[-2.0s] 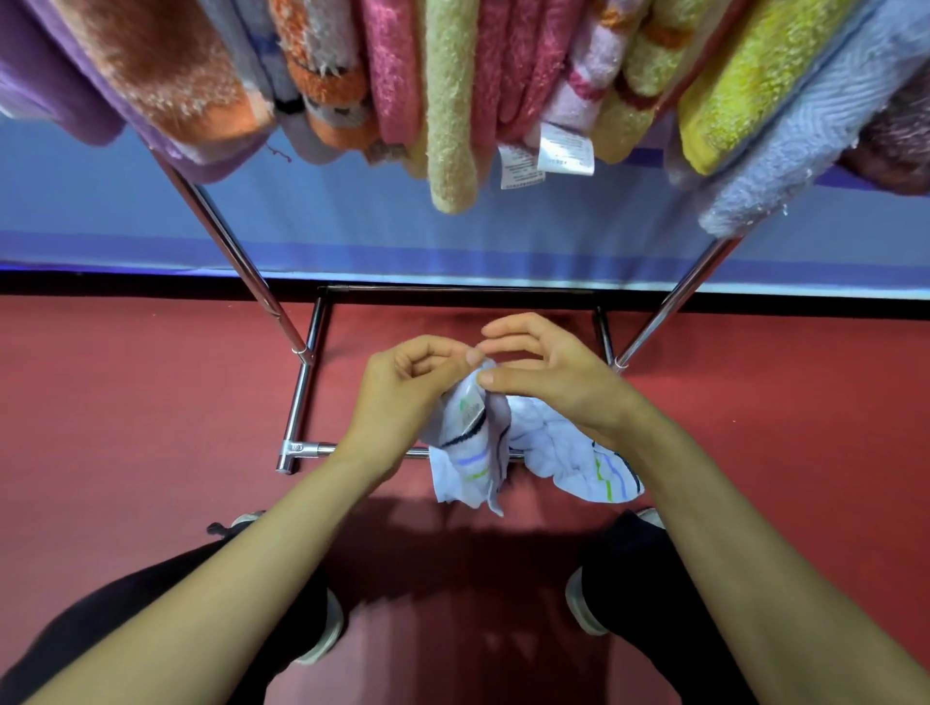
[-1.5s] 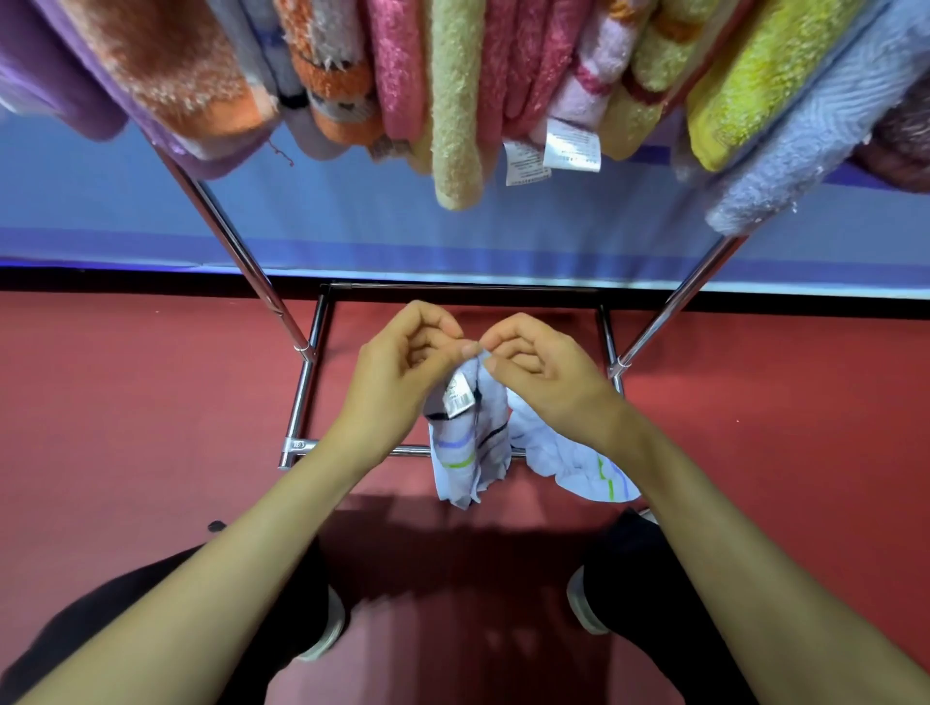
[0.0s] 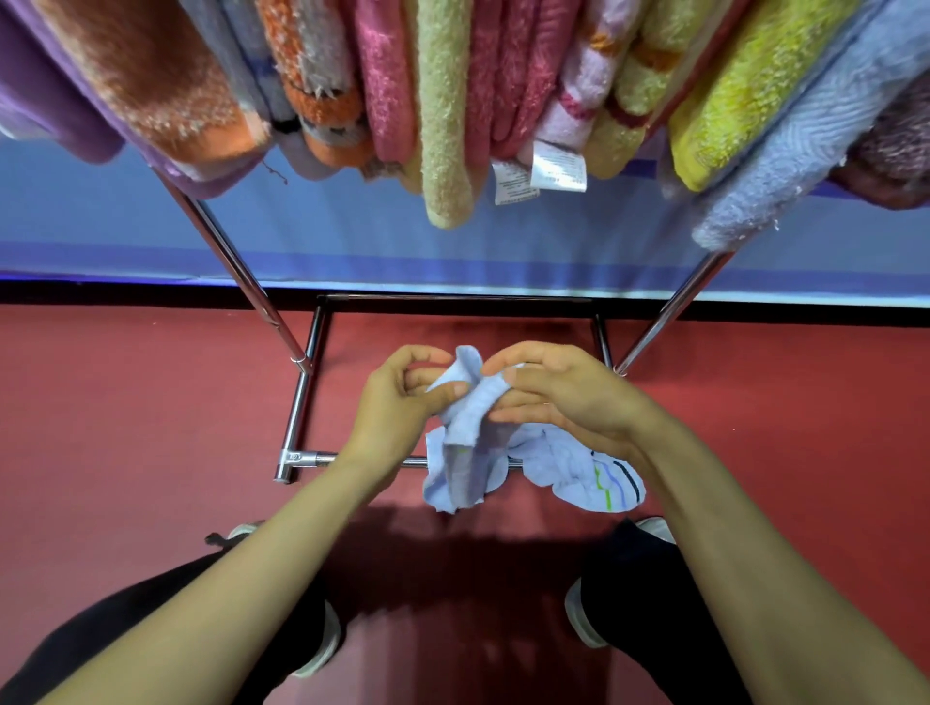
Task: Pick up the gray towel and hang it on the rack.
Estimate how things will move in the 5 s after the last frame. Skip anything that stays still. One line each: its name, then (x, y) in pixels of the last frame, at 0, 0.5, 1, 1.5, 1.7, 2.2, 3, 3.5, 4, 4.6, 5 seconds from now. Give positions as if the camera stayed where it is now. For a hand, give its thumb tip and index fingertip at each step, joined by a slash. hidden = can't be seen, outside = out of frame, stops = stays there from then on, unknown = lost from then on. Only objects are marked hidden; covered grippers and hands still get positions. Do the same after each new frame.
gray-blue striped towel: (466, 433) (472, 434) (462, 428) (467, 434) (472, 450) (531, 494) hidden hidden hidden hidden hidden
left hand: (461, 390)/(449, 363) (466, 384)/(477, 369) (406, 364)/(425, 346) (392, 369)/(394, 363) (407, 385)/(406, 387) (339, 318)/(347, 344) unknown
right hand: (501, 388)/(480, 376) (482, 385)/(503, 381) (526, 387)/(532, 382) (537, 381)/(552, 364) (533, 393)/(545, 384) (761, 219)/(795, 222) unknown

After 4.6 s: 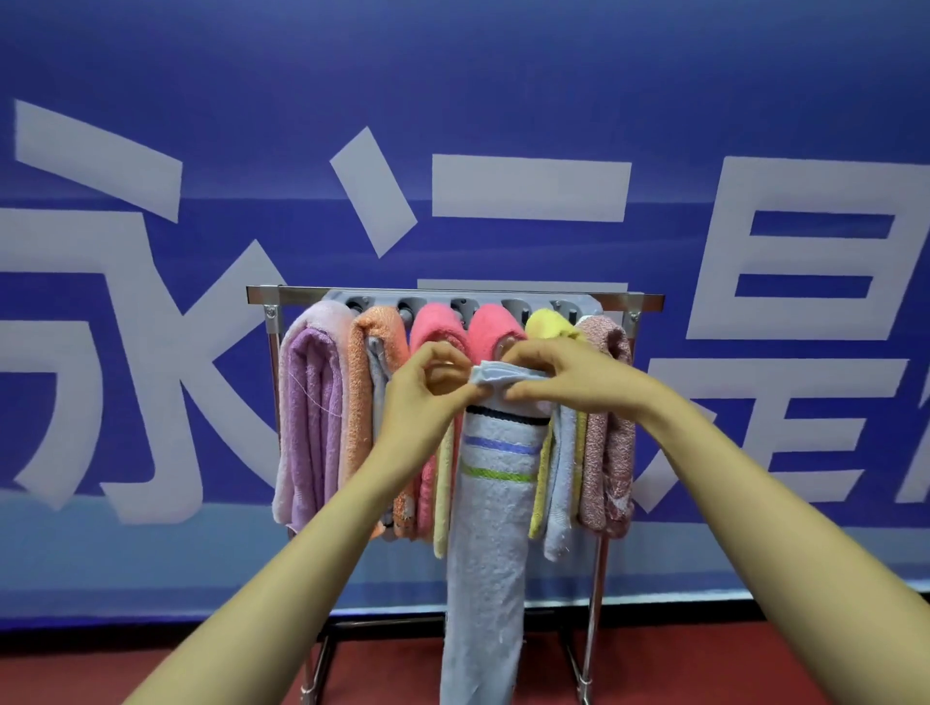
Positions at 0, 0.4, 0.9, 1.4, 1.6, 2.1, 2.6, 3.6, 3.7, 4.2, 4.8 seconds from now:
gray-blue striped towel: (488, 567) (485, 576) (502, 583) (509, 570) (521, 566) (516, 588) (492, 552) (539, 548) (528, 547) (519, 534) (521, 550)
left hand: (488, 389)/(468, 368) (489, 488)/(478, 462) (471, 463)/(464, 462) (492, 492)/(490, 477) (497, 488)/(490, 476) (517, 493)/(501, 476) (493, 459)/(495, 410) (520, 435)/(520, 409) (526, 436)/(524, 408) (512, 435)/(501, 403) (507, 445)/(498, 416)
right hand: (502, 393)/(495, 375) (514, 372)/(499, 371) (519, 381)/(513, 381) (510, 365)/(518, 372) (514, 359)/(515, 365) (550, 402)/(564, 402) (543, 421)/(536, 447) (558, 388)/(562, 400) (546, 415)/(558, 416) (542, 418)/(548, 402) (534, 451)/(542, 426)

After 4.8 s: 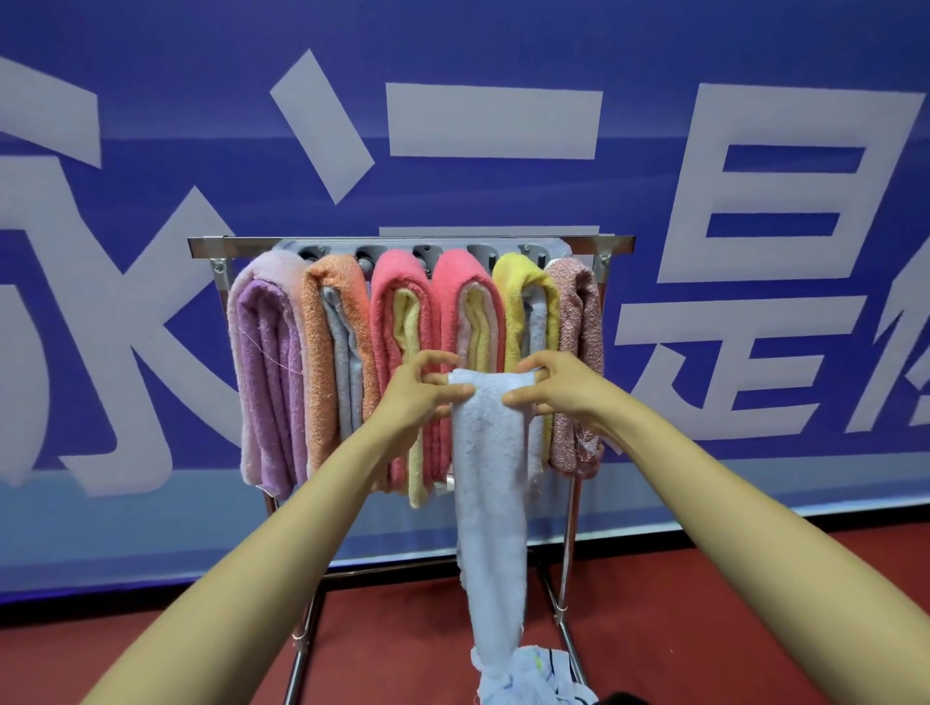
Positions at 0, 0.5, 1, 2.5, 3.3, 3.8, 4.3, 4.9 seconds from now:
gray-blue striped towel: (490, 494) (477, 478) (489, 479) (587, 352) (564, 359) (569, 357) (573, 365) (595, 369)
left hand: (473, 393)/(464, 364) (472, 380)/(467, 352) (467, 369)/(455, 344) (591, 244)/(590, 249) (555, 260)/(546, 260) (554, 244)/(546, 263) (570, 292)/(567, 264) (621, 287)/(553, 275)
right hand: (500, 398)/(510, 373) (508, 387)/(507, 370) (506, 365)/(509, 347) (620, 242)/(604, 247) (580, 268)/(575, 271) (607, 275)/(608, 262) (595, 279)/(601, 253) (602, 268)/(602, 242)

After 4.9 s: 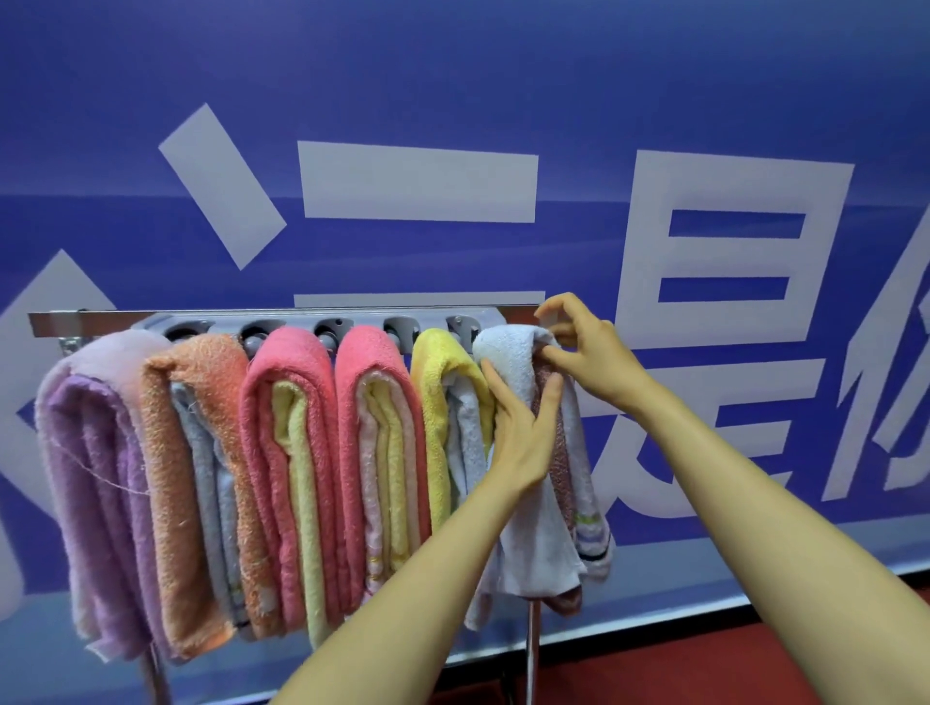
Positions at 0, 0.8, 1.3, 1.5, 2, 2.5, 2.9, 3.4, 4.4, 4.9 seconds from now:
gray-blue striped towel: (535, 472) (514, 451) (513, 441) (497, 443) (505, 440) (514, 455) (518, 451) (541, 442) (500, 566) (500, 566)
left hand: (559, 373)/(482, 355) (525, 520)/(507, 501) (535, 527)/(513, 480) (509, 529)/(483, 494) (547, 539)/(511, 487) (544, 537)/(524, 514) (536, 542)/(519, 494) (555, 510)/(559, 486) (489, 649)/(486, 577) outside
right hand: (538, 348)/(536, 318) (521, 443)/(559, 402) (522, 417)/(540, 392) (522, 425)/(559, 389) (577, 451)/(608, 406) (545, 477)/(574, 426) (522, 472)/(569, 427) (558, 459)/(596, 415) (548, 601)/(568, 561) outside

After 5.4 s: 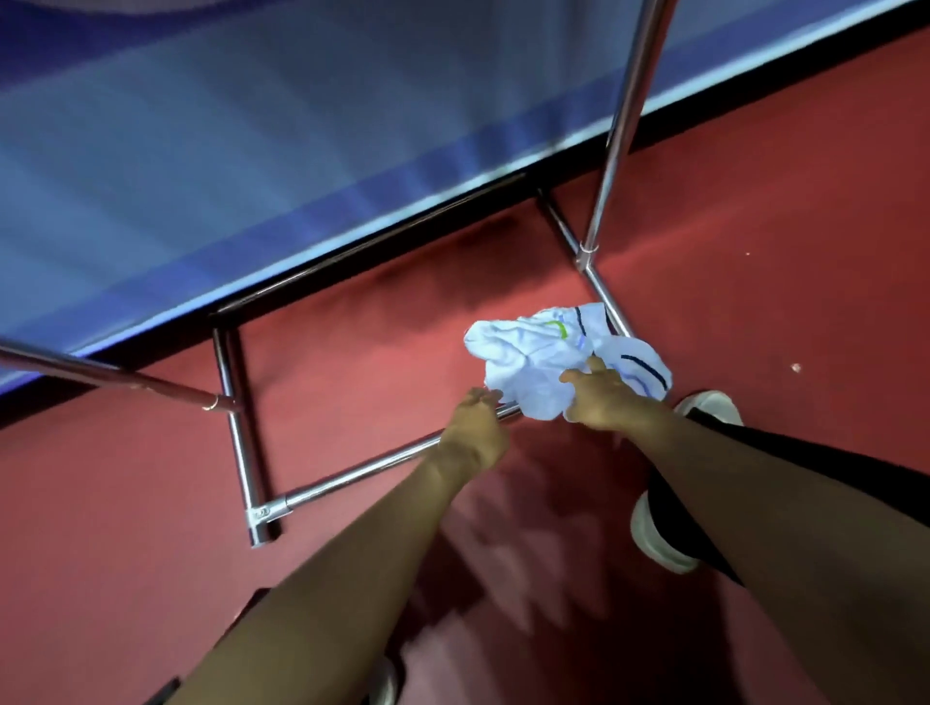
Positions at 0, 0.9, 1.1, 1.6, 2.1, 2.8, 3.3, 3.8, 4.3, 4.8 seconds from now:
gray-blue striped towel: (559, 360) (557, 401) (565, 679) hidden hidden hidden hidden hidden hidden hidden
left hand: (495, 428)/(494, 387) (500, 412)/(494, 415) (478, 419)/(471, 422) (232, 463)/(177, 521) (367, 475)/(381, 402) (303, 451)/(266, 442) (302, 481)/(306, 455) (341, 499)/(342, 449) (298, 446)/(258, 465) (284, 446)/(205, 473)
right hand: (572, 409)/(559, 374) (520, 399)/(514, 400) (499, 400)/(493, 402) (443, 483)/(453, 478) (324, 358)/(288, 351) (502, 383)/(380, 346) (357, 448)/(343, 446) (300, 445)/(310, 451) (409, 291)/(396, 287) (423, 263)/(397, 265)

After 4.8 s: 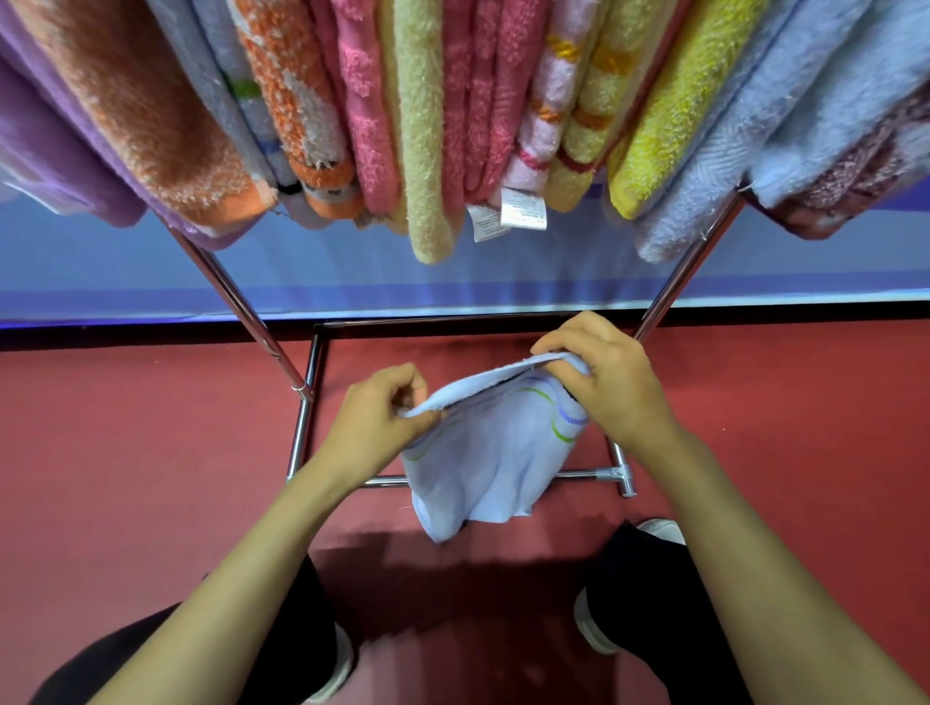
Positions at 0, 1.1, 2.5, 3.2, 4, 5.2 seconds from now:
gray-blue striped towel: (487, 448) (462, 439) (468, 459) (448, 433) (444, 468) hidden
left hand: (440, 415)/(413, 410) (409, 366)/(404, 357) (456, 397)/(460, 385) (408, 358)/(404, 348) (441, 404)/(440, 391) unknown
right hand: (549, 356)/(536, 353) (594, 366)/(578, 367) (489, 399)/(480, 391) (545, 399)/(533, 385) (477, 459)/(476, 359) unknown

